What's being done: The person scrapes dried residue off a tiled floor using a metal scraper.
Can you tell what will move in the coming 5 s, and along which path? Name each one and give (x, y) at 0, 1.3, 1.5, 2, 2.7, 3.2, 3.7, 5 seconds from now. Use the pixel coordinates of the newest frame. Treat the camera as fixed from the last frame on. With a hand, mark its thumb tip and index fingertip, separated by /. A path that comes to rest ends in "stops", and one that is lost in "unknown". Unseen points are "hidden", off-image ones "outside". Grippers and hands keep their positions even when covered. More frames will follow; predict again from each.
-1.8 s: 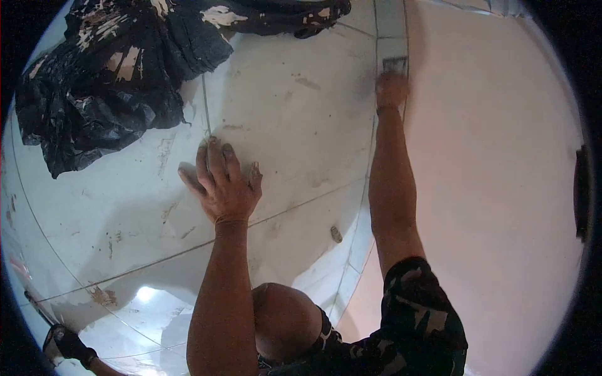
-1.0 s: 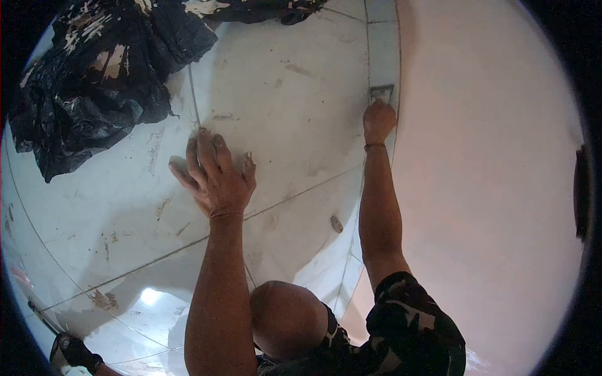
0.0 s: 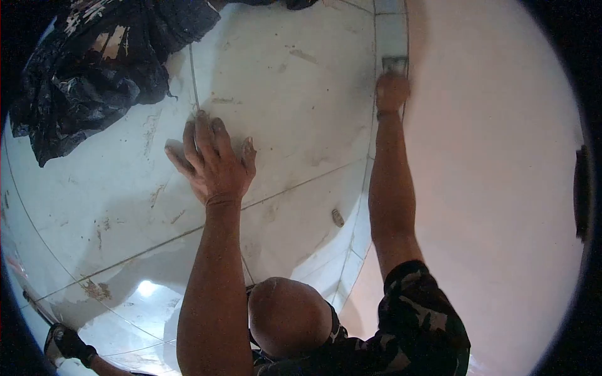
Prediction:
metal scraper: (395, 67) (357, 156) (335, 189) (332, 150) (345, 127) (304, 191) (319, 117) (229, 98)
left hand: (244, 141)/(215, 119) (258, 289)/(250, 271) (265, 298)/(257, 279) (257, 286)/(244, 267) (253, 282)/(236, 263) (247, 279)/(224, 262) (242, 279)/(219, 261) (220, 294)/(195, 275)
right hand: (385, 74)/(389, 78) (356, 174)/(359, 161) (340, 194)/(344, 184) (321, 172)/(327, 156) (328, 147)/(327, 143) (305, 201)/(309, 185) (305, 137)/(306, 132) (211, 141)/(211, 131)

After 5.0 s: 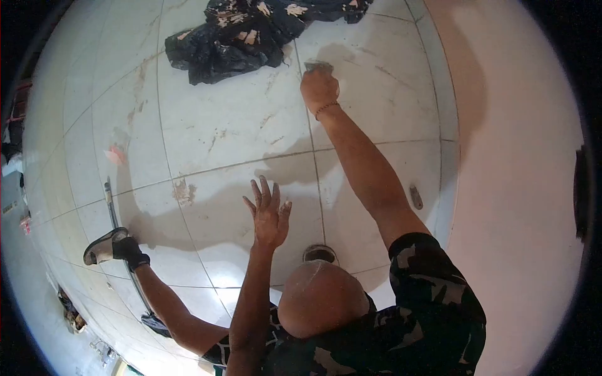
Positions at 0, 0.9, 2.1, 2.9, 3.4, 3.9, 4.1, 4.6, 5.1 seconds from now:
metal scraper: (319, 69) (249, 93) (196, 145) (196, 214) (209, 215) (205, 219) (163, 199) (157, 188) (145, 200)
left hand: (288, 202)/(274, 186) (266, 210)/(251, 197) (224, 244)/(204, 243) (244, 279)/(203, 279) stops
right hand: (308, 93)/(310, 91) (265, 89)/(246, 91) (216, 150)/(203, 144) (213, 221)/(197, 209) (217, 222)/(207, 209) (209, 221)/(200, 212) (175, 207)/(174, 201) (168, 190)/(160, 183) (156, 201)/(149, 197)

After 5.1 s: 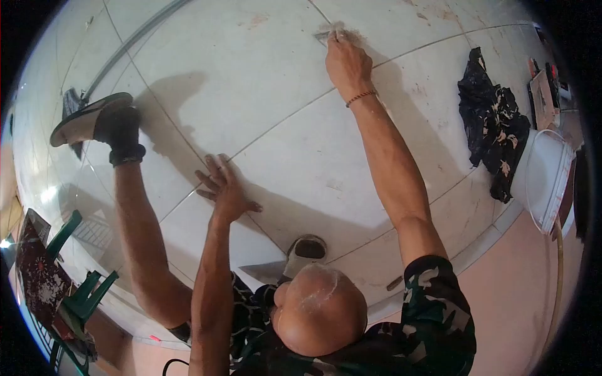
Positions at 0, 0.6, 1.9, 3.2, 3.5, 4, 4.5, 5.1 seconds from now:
metal scraper: (329, 37) (262, 33) (240, 26) outside (389, 39) outside outside (424, 75)
left hand: (262, 208)/(220, 158) (251, 126)/(206, 79) (250, 130)/(207, 80) (253, 129)/(209, 80) stops
right hand: (338, 59)/(336, 43) (264, 44)/(268, 29) (240, 31)/(245, 19) (307, 5)/outside (395, 57)/(391, 35) outside (384, 7)/(386, 5) (425, 87)/(429, 72)

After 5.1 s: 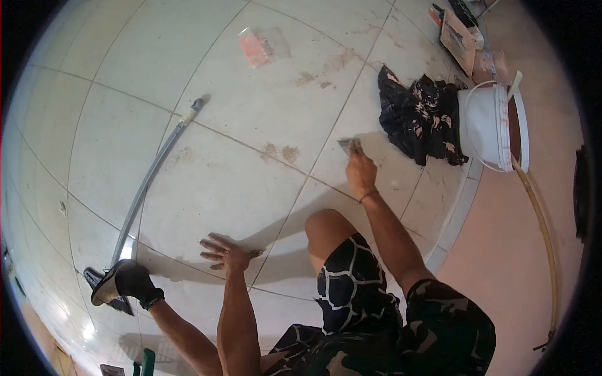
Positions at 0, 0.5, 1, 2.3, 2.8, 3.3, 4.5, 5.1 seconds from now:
metal scraper: (348, 146) (359, 56) (395, 62) (424, 53) (440, 80) (447, 82) stops
left hand: (260, 251)/(208, 238) (281, 154)/(255, 127) (306, 18)/(293, 6) (312, 16)/(295, 5) (314, 14)/(298, 4) (315, 13)/(296, 3) stops
right hand: (353, 156)/(351, 139) (361, 68)/(362, 59) (395, 70)/(393, 57) (422, 64)/(422, 59) (437, 83)/(438, 86) (442, 84)/(444, 88) stops

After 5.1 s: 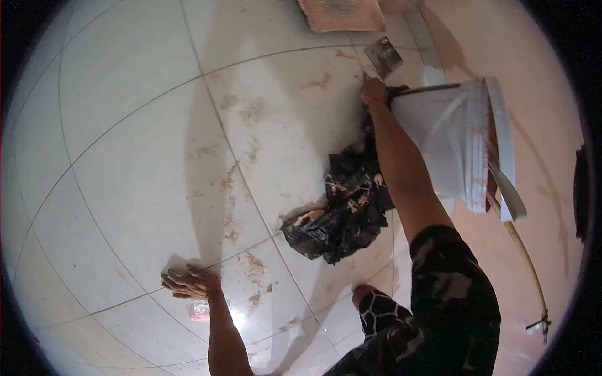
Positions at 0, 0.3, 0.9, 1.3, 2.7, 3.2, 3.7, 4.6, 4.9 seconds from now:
metal scraper: (366, 77) (366, 77) (372, 70) (367, 74) (360, 62) (360, 62) (360, 64) stops
right hand: (363, 87)/(369, 86) (364, 88)/(369, 86) (367, 86)/(371, 86) (364, 77)/(368, 81) (358, 71)/(361, 69) (357, 75)/(359, 74) (360, 76)/(363, 73) (353, 81)/(357, 80) (355, 80)/(357, 78)

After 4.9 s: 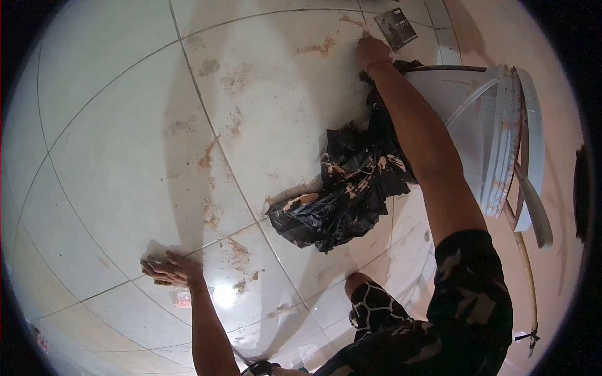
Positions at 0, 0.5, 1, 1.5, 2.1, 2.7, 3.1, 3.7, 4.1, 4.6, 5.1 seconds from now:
metal scraper: (366, 36) (369, 34) (369, 32) (389, 31) (381, 33) (380, 37) (377, 31) (376, 39) (368, 22) hidden hidden
right hand: (362, 49)/(364, 47) (366, 49)/(368, 47) (367, 47)/(370, 43) (381, 43)/(388, 41) (374, 47)/(381, 42) (371, 49)/(380, 46) (368, 42)/(376, 43) (370, 45)/(374, 40) (366, 36)/(371, 34) (369, 36)/(373, 36) (374, 40)/(379, 38)

